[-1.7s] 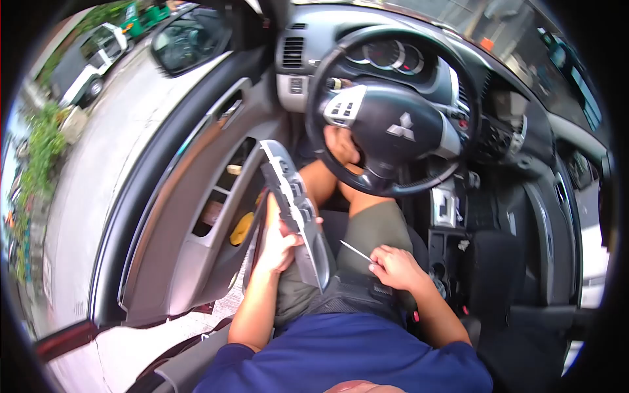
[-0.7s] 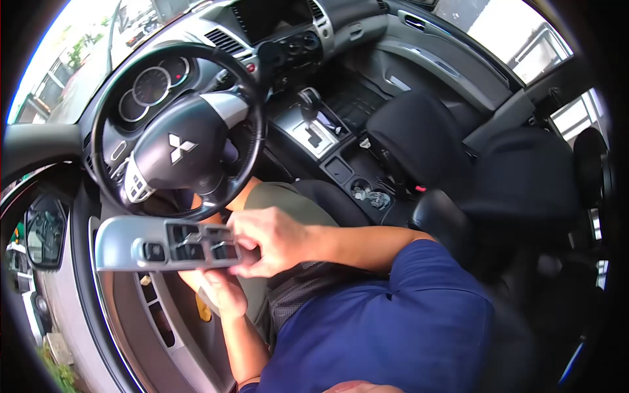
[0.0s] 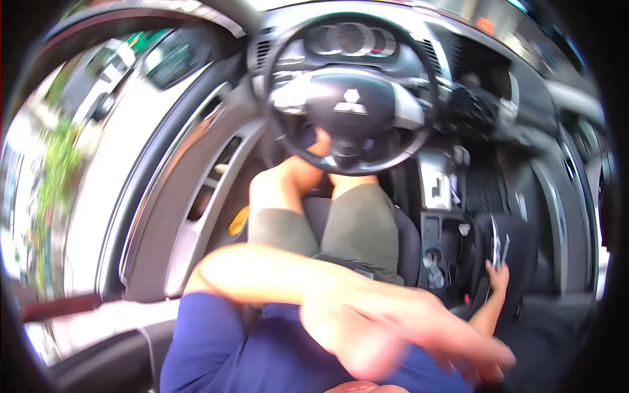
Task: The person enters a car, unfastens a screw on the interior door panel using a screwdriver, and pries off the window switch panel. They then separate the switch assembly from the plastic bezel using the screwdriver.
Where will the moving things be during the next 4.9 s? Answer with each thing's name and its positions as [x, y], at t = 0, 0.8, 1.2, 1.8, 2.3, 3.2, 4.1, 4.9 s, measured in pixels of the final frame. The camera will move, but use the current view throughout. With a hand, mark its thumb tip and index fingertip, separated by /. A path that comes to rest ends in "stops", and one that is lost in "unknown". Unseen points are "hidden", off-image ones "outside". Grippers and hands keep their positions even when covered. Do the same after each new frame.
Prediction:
silver window switch bezel: [494, 251] [497, 262] [496, 256] [501, 253] [498, 250] hidden [493, 266] [493, 266]
black window switch module: [489, 218] [500, 252] [497, 246] [498, 243] [493, 244] hidden [492, 252] [492, 252]
dark-handled flat screwdriver: [504, 255] [507, 261] [507, 260] [503, 256] [503, 259] [491, 221] [298, 264] [302, 273]
left hand: [389, 363]/[454, 345] [134, 350]/[120, 321] [279, 214]/[244, 193] [279, 231]/[251, 232] [297, 212]/[256, 185] [308, 230]/[290, 199] [303, 268]/[295, 256] [317, 254]/[313, 232]
right hand: [487, 262]/[496, 266] [493, 268]/[502, 269] [497, 266]/[500, 266] [496, 264]/[498, 266] [493, 264]/[496, 265] [487, 236]/[485, 229] [398, 271]/[395, 266] [397, 273]/[399, 263]

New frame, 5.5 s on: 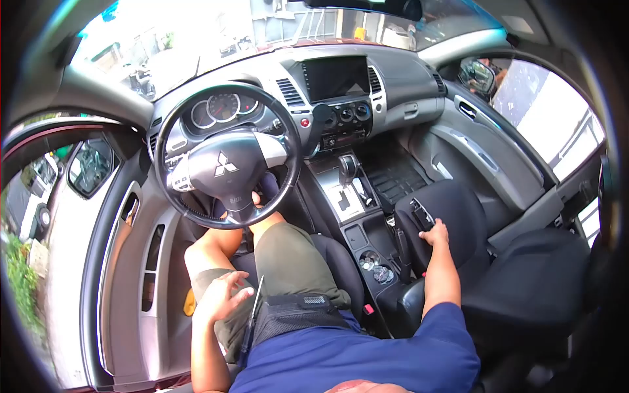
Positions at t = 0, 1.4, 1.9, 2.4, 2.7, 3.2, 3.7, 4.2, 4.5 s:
silver window switch bezel: [425, 220] [197, 287] [150, 297] [147, 299] [151, 297] [160, 301] [158, 298] [153, 294] [160, 295]
black window switch module: [420, 216] [198, 260] [154, 283] [153, 289] [157, 288] [165, 292] [163, 286] hidden hidden
red-handled screwdriver: hidden [246, 259] [167, 262] [152, 281] [156, 277] [159, 275] [176, 270] [196, 276] [211, 280]
left hand: [253, 293]/[245, 276] [180, 276]/[203, 250] [140, 293]/[155, 258] [135, 293]/[144, 259] [137, 291]/[147, 258] [148, 284]/[159, 257] [157, 281]/[146, 253] [176, 294]/[164, 272] [182, 294]/[172, 272]
right hand: [421, 236]/[438, 219] [241, 271]/[226, 256] [166, 280]/[179, 246] [154, 293]/[158, 271] [157, 286]/[161, 267] [168, 279]/[161, 274] [180, 274]/[179, 265] [198, 279]/[196, 268] [217, 283]/[212, 275]

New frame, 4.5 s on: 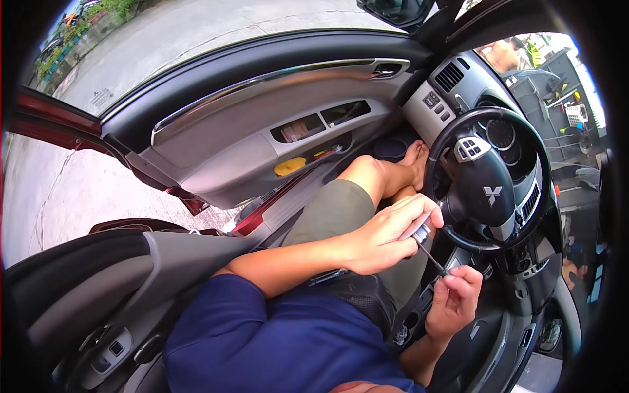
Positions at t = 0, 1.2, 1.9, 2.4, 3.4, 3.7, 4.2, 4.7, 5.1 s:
silver window switch bezel: [416, 229] [444, 269] [475, 286] [413, 214] [370, 205] [375, 200] [372, 192] [362, 195] [360, 196]
black window switch module: hidden [444, 273] [470, 295] [420, 202] [381, 176] [389, 176] [384, 165] [373, 169] [372, 167]
red-handled screwdriver: [442, 270] [447, 277] [463, 307] [445, 289] [407, 255] [400, 246] [397, 231] [390, 210] [389, 216]
left hand: [412, 243]/[435, 222] [436, 268]/[461, 233] [480, 295]/[489, 254] [434, 179]/[431, 166] [371, 152]/[393, 167] [376, 153]/[394, 169] [373, 158]/[378, 156] [370, 156]/[378, 156] [367, 168]/[367, 156]
right hand: [444, 281]/[451, 273] [446, 291]/[463, 278] [471, 284]/[483, 284] [432, 301]/[432, 303] [409, 267]/[413, 251] [402, 257]/[408, 247] [402, 236]/[403, 227] [392, 209]/[392, 206] [391, 219]/[390, 212]

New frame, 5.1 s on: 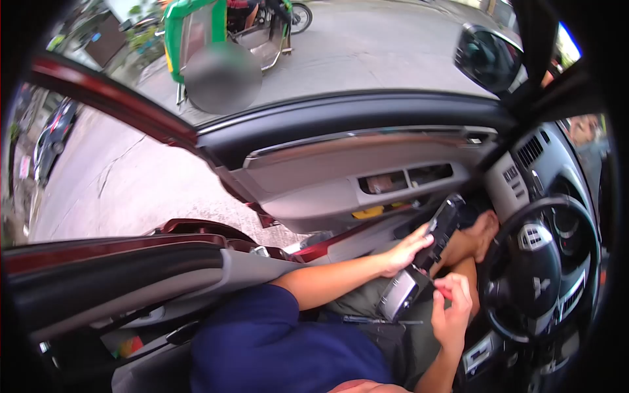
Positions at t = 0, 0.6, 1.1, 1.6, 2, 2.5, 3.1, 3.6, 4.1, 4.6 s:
silver window switch bezel: [421, 260] [428, 263] [432, 258] [425, 264] [429, 263] [430, 264] stops
black window switch module: [439, 236] [447, 241] [448, 242] [442, 241] [441, 245] [445, 243] [452, 249] stops
red-handled screwdriver: [439, 288] [447, 294] hidden hidden hidden [454, 369] [451, 310] [449, 300] [450, 294] [447, 299]
left hand: [434, 237]/[438, 223] [440, 243]/[445, 228] [439, 245]/[444, 229] [436, 242]/[440, 236] [437, 238]/[448, 246] [434, 239]/[446, 251] [439, 250]/[440, 269] [440, 251]/[439, 269] [441, 254]/[439, 266] [442, 256]/[441, 266]
right hand: [440, 291]/[441, 284] [446, 299]/[449, 290] [423, 274]/[422, 281] [445, 298]/[443, 303] [456, 376]/[451, 379] [471, 366]/[475, 349] [455, 313]/[463, 308] [450, 299]/[454, 297] [449, 296]/[451, 295] [445, 306]/[451, 301]

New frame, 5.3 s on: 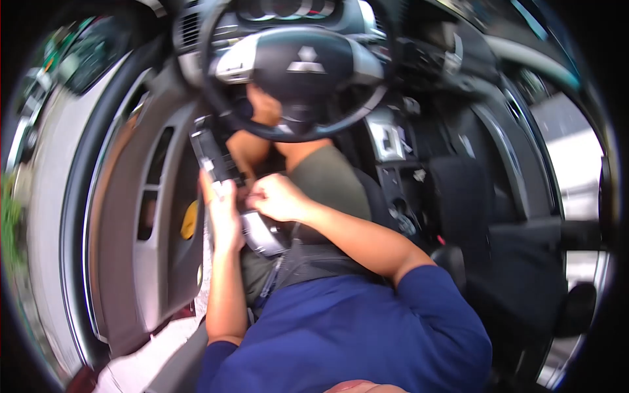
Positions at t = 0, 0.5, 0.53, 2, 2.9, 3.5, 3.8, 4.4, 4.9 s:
silver window switch bezel: [234, 189] [224, 197] [222, 197] [189, 178] [190, 175] [191, 181] [202, 186] [196, 175] [198, 175]
black window switch module: [219, 160] [211, 171] [209, 172] [185, 165] [189, 166] [187, 162] [195, 164] stops
red-handled screwdriver: [311, 175] [335, 168] [330, 165] [268, 127] [271, 119] [276, 119] [275, 117] hidden hidden
left hand: [229, 181]/[226, 173] [202, 187]/[225, 173] [200, 187]/[224, 172] [177, 187]/[197, 172] [174, 180]/[203, 168] [176, 181]/[203, 168] [182, 182]/[207, 171] [177, 173]/[204, 163] [180, 170]/[207, 163]
right hand: [250, 202]/[254, 202] [292, 171]/[289, 170] [288, 172]/[285, 170] [260, 131]/[267, 125] [232, 128]/[248, 117] [227, 127]/[240, 119] [224, 125]/[234, 121] [283, 116]/[279, 127] [281, 110]/[272, 124]

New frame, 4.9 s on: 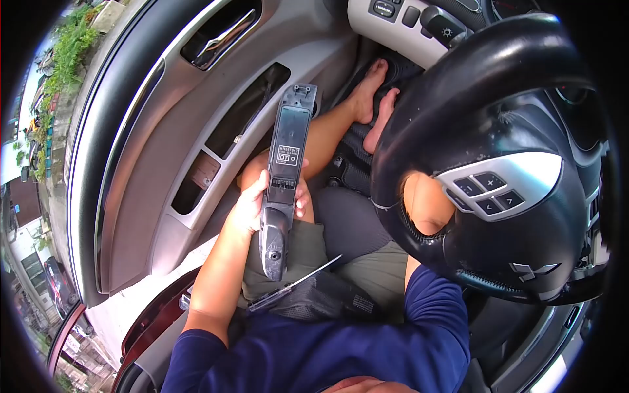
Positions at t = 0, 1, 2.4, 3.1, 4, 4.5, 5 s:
silver window switch bezel: [284, 183] [278, 193] [273, 208] [272, 208] [272, 309] [231, 338] [238, 273]
black window switch module: [289, 152] [302, 142] [287, 139] [280, 142] [329, 225] [279, 201] hidden
red-handled screwdriver: hidden hidden [441, 326] [453, 314] [321, 348] hidden hidden
left hand: [259, 171]/[306, 161] [255, 171]/[294, 169] [252, 185]/[300, 174] [248, 183]/[295, 174] [272, 330]/[286, 268] [202, 353]/[263, 317] [219, 308]/[256, 271]
right hand: [438, 137]/[415, 130] [375, 93]/[334, 97] [435, 345]/[441, 336] [449, 323]/[454, 318] [283, 333]/[310, 310] [312, 223]/[299, 226] [275, 139]/[281, 139]

